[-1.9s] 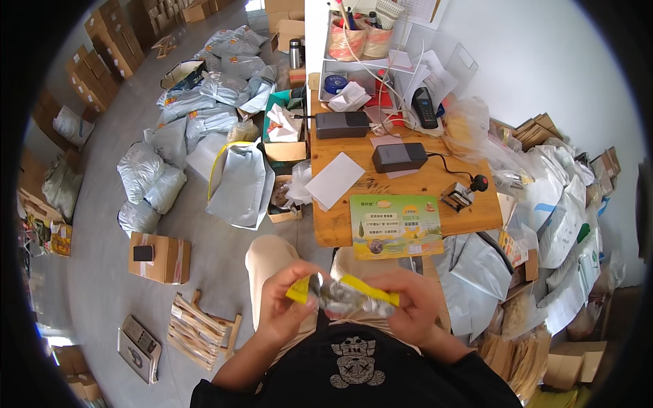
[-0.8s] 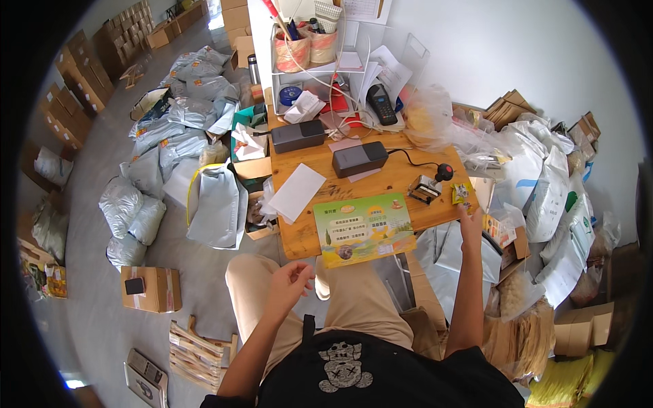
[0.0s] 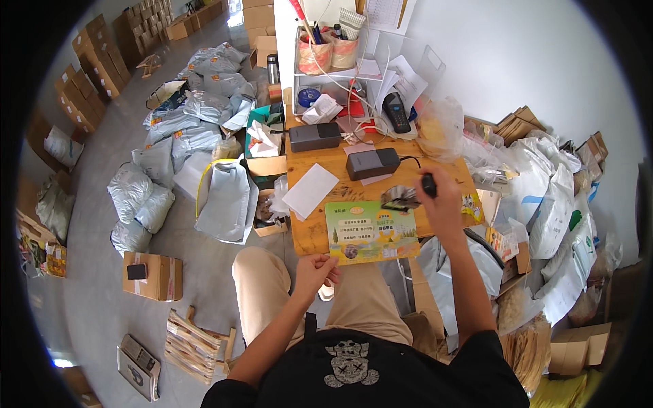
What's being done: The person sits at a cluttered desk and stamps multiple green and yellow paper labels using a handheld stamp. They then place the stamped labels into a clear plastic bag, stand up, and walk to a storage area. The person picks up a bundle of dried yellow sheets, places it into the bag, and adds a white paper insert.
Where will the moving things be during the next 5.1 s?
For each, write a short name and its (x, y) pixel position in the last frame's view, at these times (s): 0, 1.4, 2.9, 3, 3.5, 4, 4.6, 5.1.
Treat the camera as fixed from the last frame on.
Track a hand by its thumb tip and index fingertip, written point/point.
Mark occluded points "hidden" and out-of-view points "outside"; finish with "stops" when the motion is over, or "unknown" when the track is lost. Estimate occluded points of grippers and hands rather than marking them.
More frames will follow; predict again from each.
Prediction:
metal stamp with black handle: (410, 195) (400, 207) (374, 194) (389, 179) (394, 204) (363, 207) (387, 194) (402, 214)
green and yellow paper label: (371, 232) (371, 235) (331, 300) (331, 300) (331, 300) hidden hidden hidden
green and yellow paper label: hidden hidden (368, 227) (370, 228) (356, 231) (328, 291) stops
left hand: (336, 259)/(336, 264) (335, 258)/(331, 268) (329, 256)/(320, 263) (338, 254)/(331, 264) (323, 263)/(325, 266) (284, 315)/(272, 313) (336, 255)/(333, 264) (333, 253)/(331, 262)
right hand: (419, 181)/(426, 174) (403, 182)/(413, 186) (376, 170)/(385, 172) (396, 158)/(407, 161) (399, 181)/(406, 185) (362, 192)/(370, 192) (395, 171)/(404, 176) (411, 190)/(420, 195)

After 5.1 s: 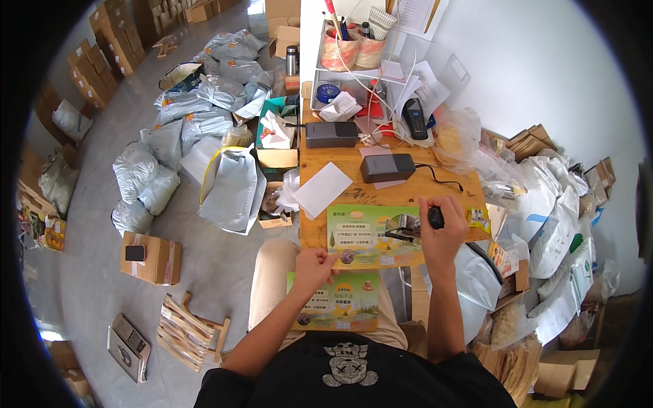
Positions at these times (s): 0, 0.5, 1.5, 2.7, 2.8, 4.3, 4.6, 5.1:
metal stamp with black handle: (413, 224) (399, 218) (410, 213) (373, 211) (378, 208) (373, 213) (380, 206) (407, 221)
green and yellow paper label: (374, 237) (343, 274) (334, 300) hidden hidden hidden hidden hidden
green and yellow paper label: hidden (378, 229) (378, 237) (334, 300) (334, 300) hidden hidden hidden
green and yellow paper label: hidden hidden hidden (379, 235) (379, 235) (332, 299) stops
left hand: (337, 254)/(334, 263) (303, 293)/(305, 294) (343, 255)/(333, 263) (341, 257)/(331, 265) (342, 256)/(332, 264) (309, 280)/(302, 283) (344, 253)/(332, 264) (342, 256)/(333, 261)
right hand: (425, 200)/(432, 206) (406, 198)/(414, 203) (420, 185)/(428, 193) (377, 190)/(384, 193) (382, 187)/(389, 191) (374, 192)/(381, 196) (384, 184)/(392, 188) (416, 194)/(424, 201)

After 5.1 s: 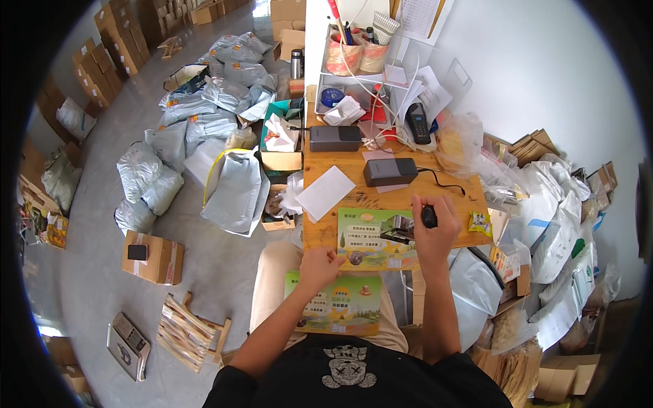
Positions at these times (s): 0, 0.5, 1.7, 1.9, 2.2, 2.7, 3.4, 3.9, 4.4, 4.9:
metal stamp with black handle: (408, 225) (409, 229) (398, 213) (409, 229) (410, 231) (403, 233) (399, 230) (371, 216) (400, 211) (420, 257)
green and yellow paper label: (381, 240) (358, 255) (334, 307) (334, 307) (334, 307) (334, 307) hidden hidden hidden hidden
green and yellow paper label: hidden (381, 219) (376, 240) (370, 241) (357, 253) (352, 279) (334, 297) (335, 302) stops
left hand: (343, 259)/(334, 264) (315, 278)/(309, 283) (336, 260)/(329, 268) (328, 265)/(325, 271) (315, 276)/(314, 284) (309, 289)/(311, 294) (293, 309)/(288, 315) (310, 286)/(298, 287) (380, 365)/(379, 367) outside
right hand: (417, 199)/(425, 205) (419, 206)/(426, 211) (410, 187)/(417, 194) (422, 202)/(428, 209) (422, 208)/(429, 213) (413, 208)/(420, 212) (410, 206)/(416, 210) (374, 194)/(381, 197) (412, 187)/(420, 193) (435, 232)/(443, 239)

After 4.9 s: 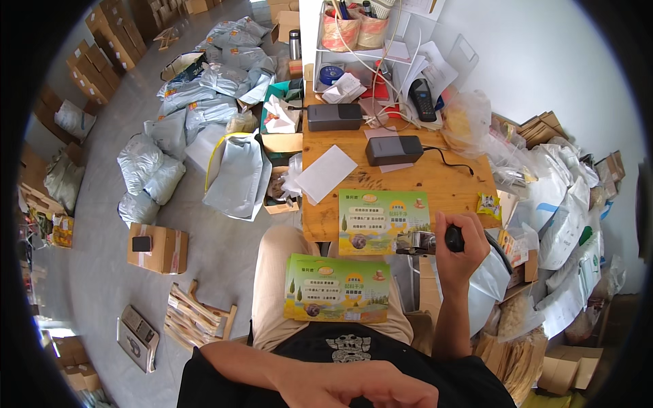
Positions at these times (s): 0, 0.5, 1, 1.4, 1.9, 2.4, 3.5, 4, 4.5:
metal stamp with black handle: (426, 242) (419, 244) (415, 245) (418, 244) (423, 246) (421, 246) (370, 201) (403, 194) (413, 204)
green and yellow paper label: (384, 222) (384, 222) (384, 222) (384, 222) (383, 223) (375, 226) (339, 294) stops
green and yellow paper label: hidden hidden hidden hidden hidden hidden (379, 223) (376, 224) (350, 250)
left hand: outside outside outside (376, 307)/(364, 325) (343, 241)/(338, 248) (327, 248)/(324, 252) (331, 250)/(325, 256) (338, 240)/(335, 249) (309, 270)/(310, 270)
right hand: (443, 214)/(451, 222) (431, 221)/(440, 228) (426, 223)/(436, 229) (428, 222)/(437, 228) (434, 223)/(442, 229) (431, 223)/(439, 229) (371, 178)/(379, 184) (413, 167)/(422, 173) (422, 177)/(430, 184)

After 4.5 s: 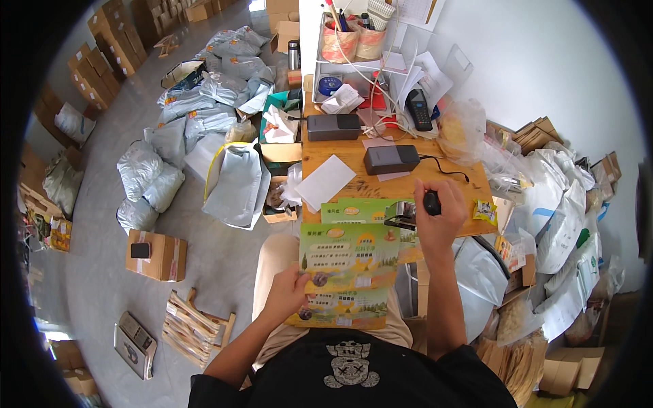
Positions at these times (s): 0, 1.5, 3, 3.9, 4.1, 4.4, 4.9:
metal stamp with black handle: (410, 211) (415, 220) (388, 204) (372, 204) (373, 207) (397, 199) (409, 214)
green and yellow paper label: (349, 257) (339, 300) hidden hidden hidden hidden hidden
green and yellow paper label: (369, 215) (366, 239) (338, 299) hidden hidden hidden hidden
green and yellow paper label: hidden hidden (361, 239) (337, 300) stops
green and yellow paper label: hidden hidden hidden (382, 230) (382, 230) (379, 230) (349, 258)
left hand: (308, 277)/(310, 278) (319, 253)/(315, 248) (323, 252)/(322, 260) (327, 259)/(320, 265) (344, 251)/(334, 263) (340, 249)/(335, 261) (309, 279)/(306, 285)
right hand: (418, 184)/(426, 191) (426, 191)/(434, 199) (397, 173)/(408, 180) (376, 181)/(383, 187) (374, 183)/(381, 189) (407, 171)/(415, 179) (418, 186)/(426, 194)

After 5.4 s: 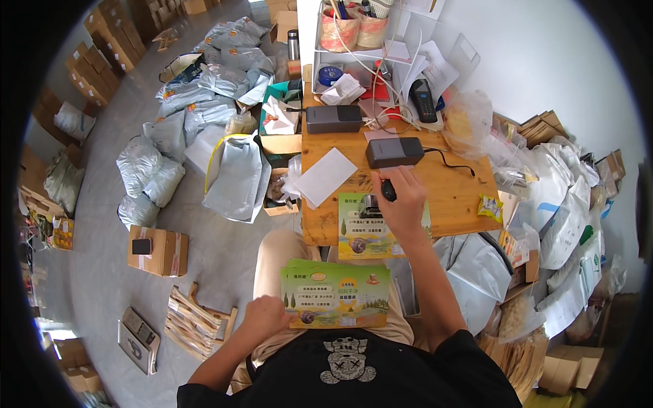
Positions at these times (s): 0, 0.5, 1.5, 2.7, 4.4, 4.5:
metal stamp with black handle: (377, 201) (386, 198) (386, 204) (414, 214) (399, 195) (405, 199)
green and yellow paper label: (384, 226) (383, 228) (341, 293) (338, 297) hidden hidden
green and yellow paper label: hidden hidden (382, 227) (369, 229) (338, 296) (338, 296)
left hand: (294, 310)/(281, 315) (345, 245)/(340, 254) (298, 309)/(293, 313) (327, 249)/(329, 253) (321, 246)/(323, 250) (319, 249)/(322, 253)
right hand: (380, 174)/(387, 180) (391, 171)/(400, 176) (391, 176)/(399, 182) (426, 181)/(434, 190) (411, 162)/(421, 171) (414, 164)/(423, 174)

